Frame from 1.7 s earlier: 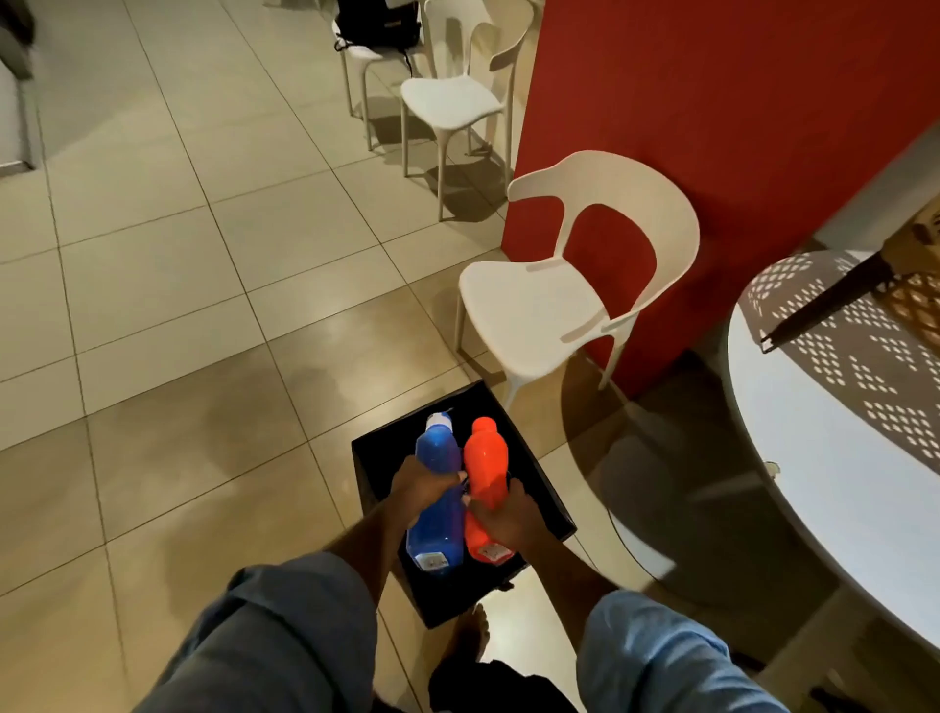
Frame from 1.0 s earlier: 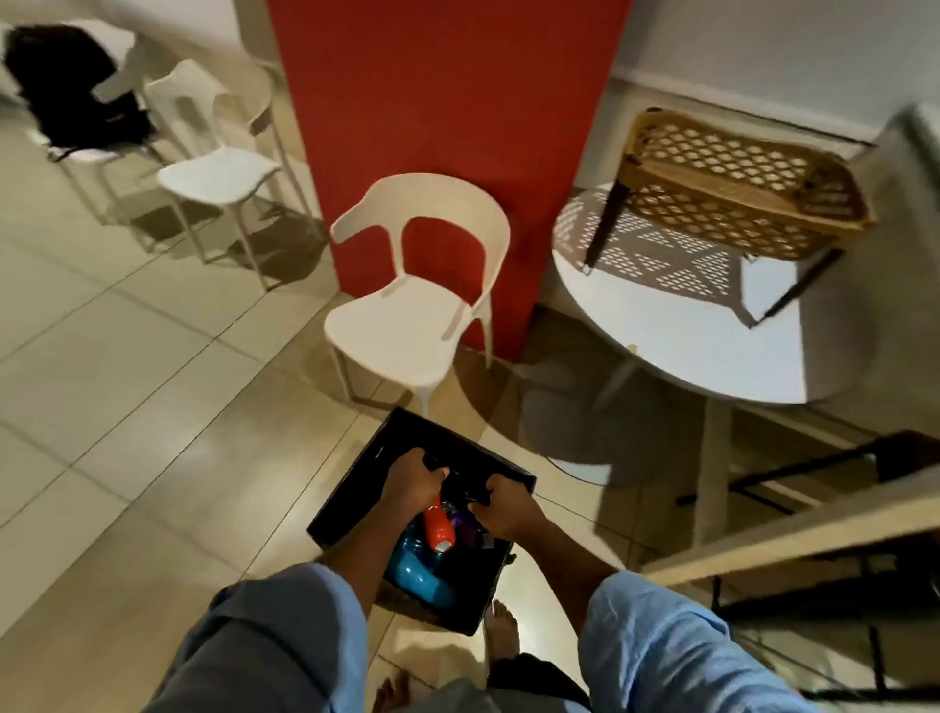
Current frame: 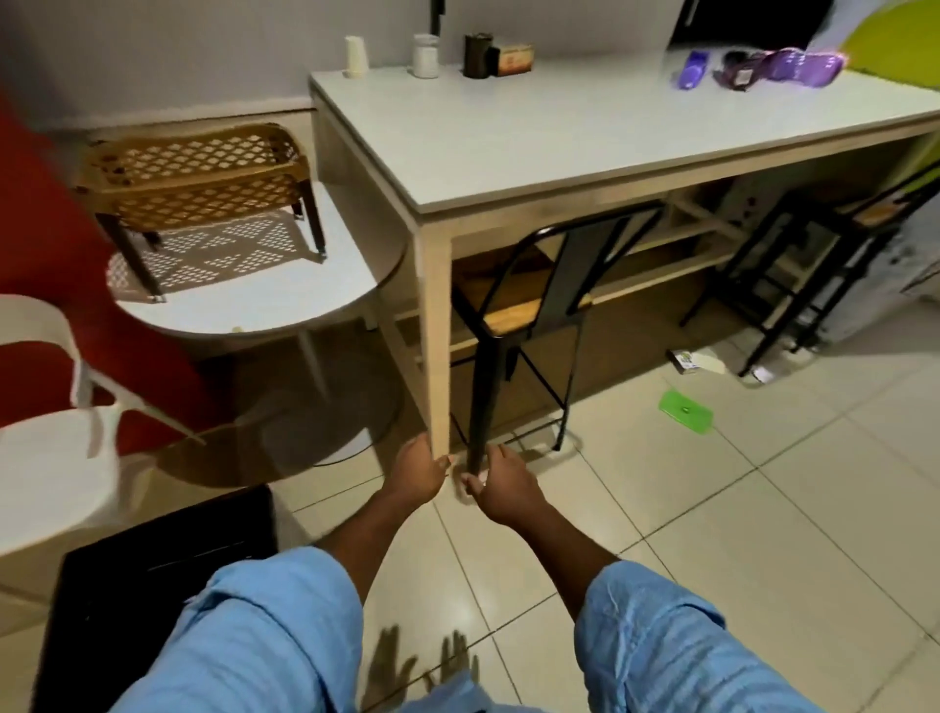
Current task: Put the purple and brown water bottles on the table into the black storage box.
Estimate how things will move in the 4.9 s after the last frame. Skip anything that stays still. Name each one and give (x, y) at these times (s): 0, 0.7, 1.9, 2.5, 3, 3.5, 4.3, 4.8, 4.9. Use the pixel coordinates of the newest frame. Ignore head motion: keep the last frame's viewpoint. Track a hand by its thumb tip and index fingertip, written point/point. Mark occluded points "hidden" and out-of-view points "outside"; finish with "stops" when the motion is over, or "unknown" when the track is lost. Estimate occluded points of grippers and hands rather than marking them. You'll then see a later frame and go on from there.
left hand: (458, 455)/(441, 443) (705, 397)/(675, 397) (887, 282)/(861, 285) (854, 234)/(831, 244) (891, 152)/(872, 151) (883, 111)/(856, 114) (739, 64)/(719, 53) (704, 80)/(680, 63) (698, 81)/(680, 67)
right hand: (473, 472)/(493, 454) (715, 409)/(737, 402) (889, 291)/(900, 286) (873, 235)/(882, 226) (885, 156)/(887, 144) (885, 120)/(885, 108) (764, 63)/(779, 57) (725, 74)/(753, 52) (724, 76)/(751, 53)

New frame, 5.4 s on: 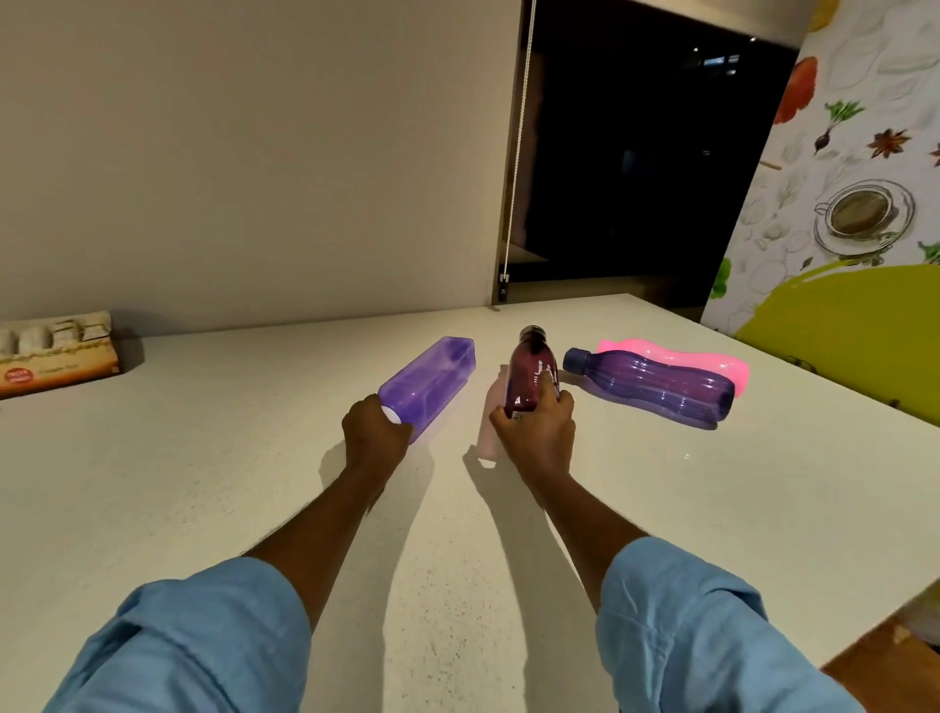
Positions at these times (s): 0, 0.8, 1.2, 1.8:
light purple rectangular bottle: (426, 385) (470, 544) outside hidden
maroon-brown water bottle: (532, 376) (627, 554) outside hidden
left hand: (417, 427)/(389, 406) (524, 667)/(454, 699) unknown
right hand: (495, 409)/(547, 373) (610, 688)/(651, 546) outside unknown

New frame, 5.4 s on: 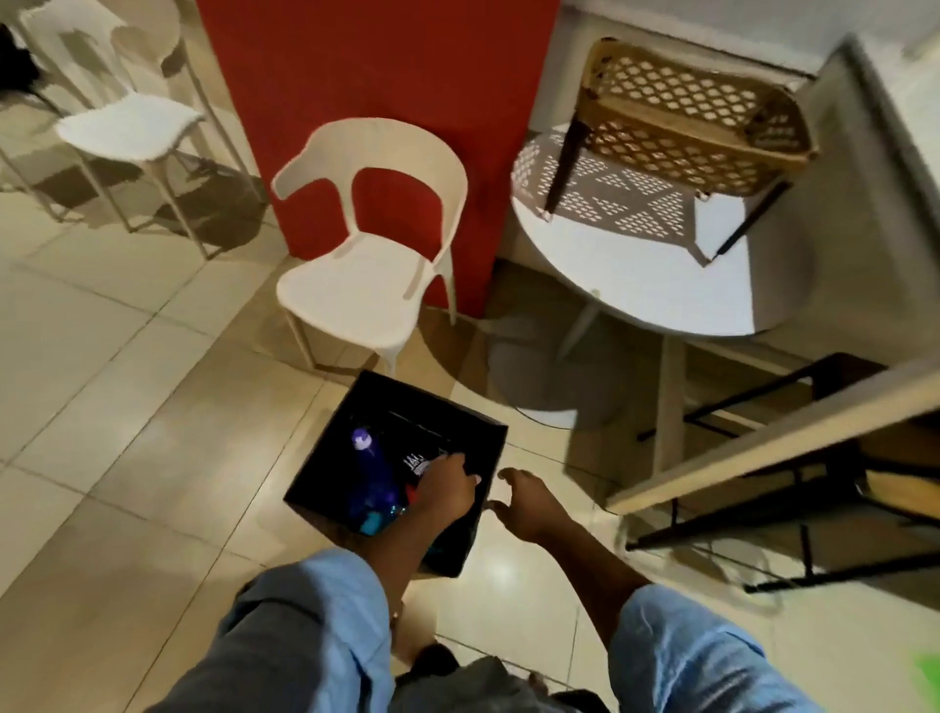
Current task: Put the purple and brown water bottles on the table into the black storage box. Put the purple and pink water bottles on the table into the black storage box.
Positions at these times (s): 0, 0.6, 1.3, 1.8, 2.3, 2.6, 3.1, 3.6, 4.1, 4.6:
left hand: (480, 473)/(467, 456) (671, 602)/(664, 553) outside outside outside outside outside outside outside outside
right hand: (494, 501)/(503, 475) (672, 629)/(700, 577) outside outside outside outside outside outside outside outside

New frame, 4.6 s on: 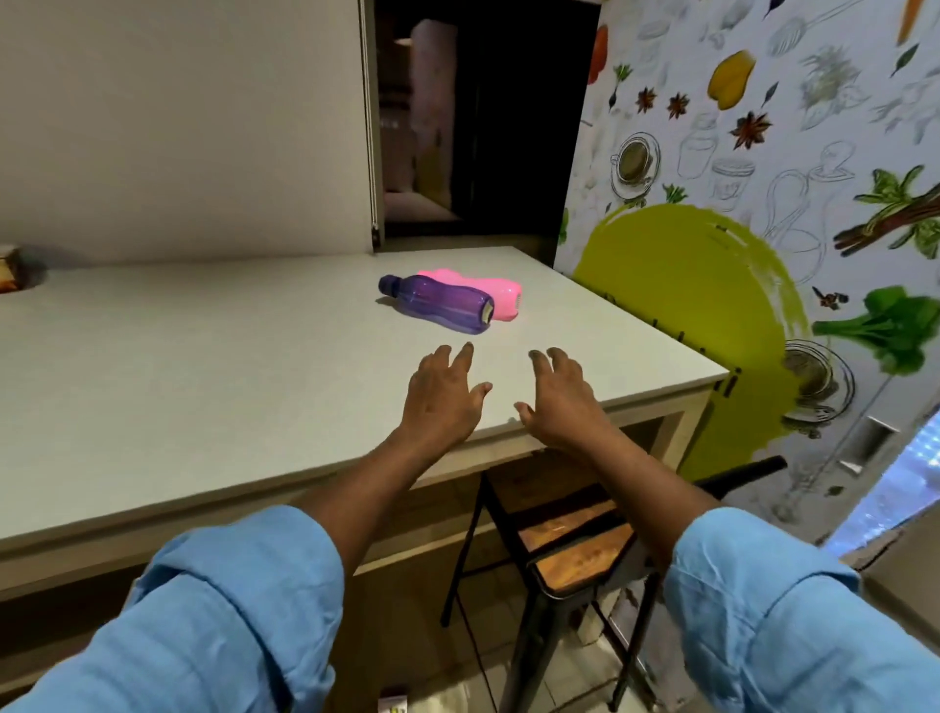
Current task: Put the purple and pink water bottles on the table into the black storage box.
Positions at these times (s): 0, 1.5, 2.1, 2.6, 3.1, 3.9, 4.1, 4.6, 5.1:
dark purple curvy bottle: (439, 301) (435, 297) (408, 300) (302, 317) outside hidden hidden hidden hidden
pink water bottle: (479, 291) (475, 294) (470, 271) (354, 287) (47, 465) hidden hidden hidden hidden
left hand: (486, 380)/(464, 339) (481, 322)/(474, 290) (453, 331)/(437, 293) (357, 366)/(316, 308) outside unknown
right hand: (518, 403)/(534, 350) (487, 318)/(500, 282) (479, 298)/(506, 270) (361, 325)/(396, 286) outside/(120, 503) unknown

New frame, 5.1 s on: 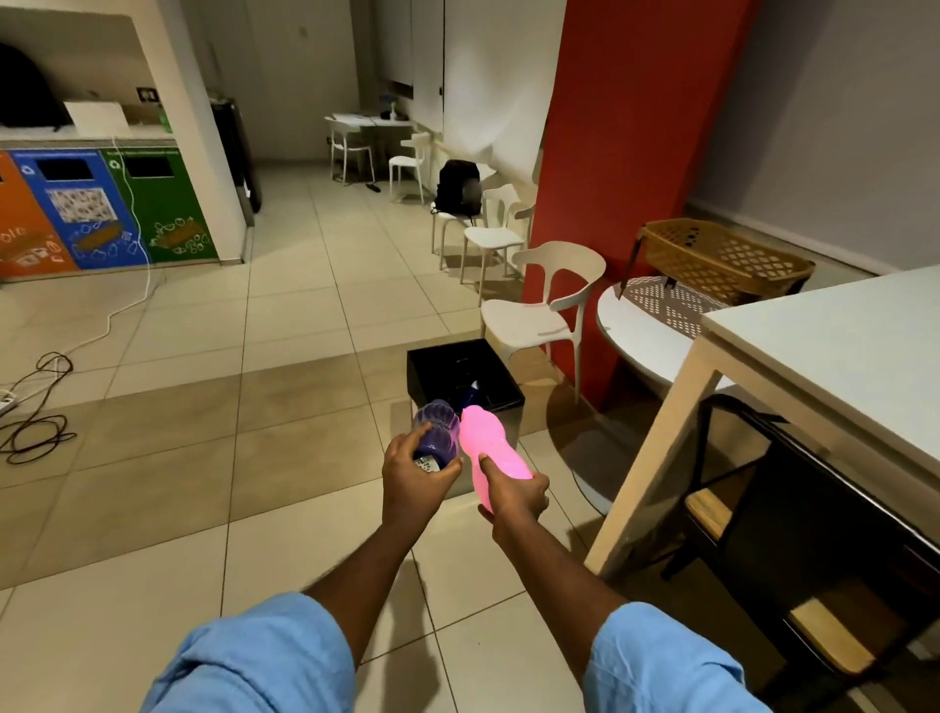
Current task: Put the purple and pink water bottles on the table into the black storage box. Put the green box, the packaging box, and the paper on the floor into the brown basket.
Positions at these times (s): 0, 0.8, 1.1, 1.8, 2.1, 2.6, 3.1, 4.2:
dark purple curvy bottle: (435, 437) (440, 333) (438, 319) hidden hidden hidden hidden hidden
pink water bottle: (492, 456) (483, 392) (484, 395) (467, 403) (472, 417) stops
left hand: (461, 469)/(430, 430) (457, 342)/(437, 328) (449, 323)/(440, 314) (446, 321)/(442, 316) (452, 323)/(447, 322) (466, 313)/(465, 314) (448, 329)/(449, 332) (439, 541)/(476, 534)
right hand: (479, 459)/(524, 473) (470, 341)/(499, 356) (462, 333)/(494, 344) (464, 334)/(467, 339) (468, 334)/(473, 341) (468, 316)/(479, 317) (439, 337)/(463, 337) (402, 585)/(446, 616)

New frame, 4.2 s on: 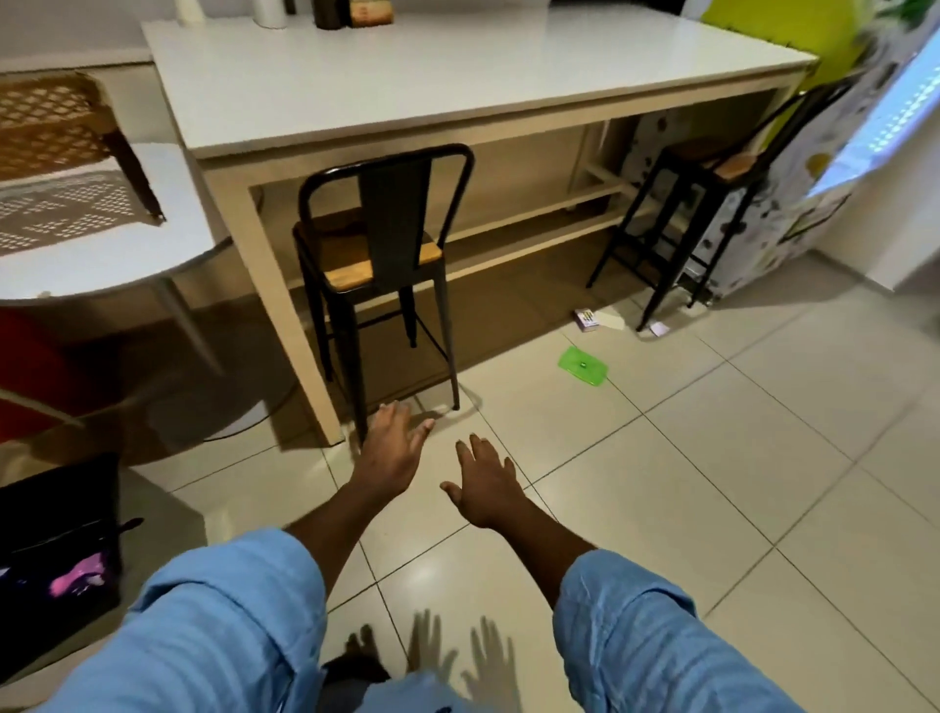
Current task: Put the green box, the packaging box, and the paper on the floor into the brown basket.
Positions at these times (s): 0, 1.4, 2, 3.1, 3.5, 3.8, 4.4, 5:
left hand: (427, 420)/(407, 401) (677, 291)/(654, 261) (721, 239)/(693, 224) (750, 203)/(722, 195) (730, 199)/(701, 193) (706, 197)/(676, 197) (614, 255)/(594, 265) (591, 346)/(565, 358)
right hand: (445, 479)/(463, 437) (724, 310)/(746, 303) (790, 267)/(804, 260) (765, 208)/(758, 198) (751, 195)/(746, 181) (718, 196)/(711, 181) (621, 250)/(615, 237) (587, 318)/(585, 305)

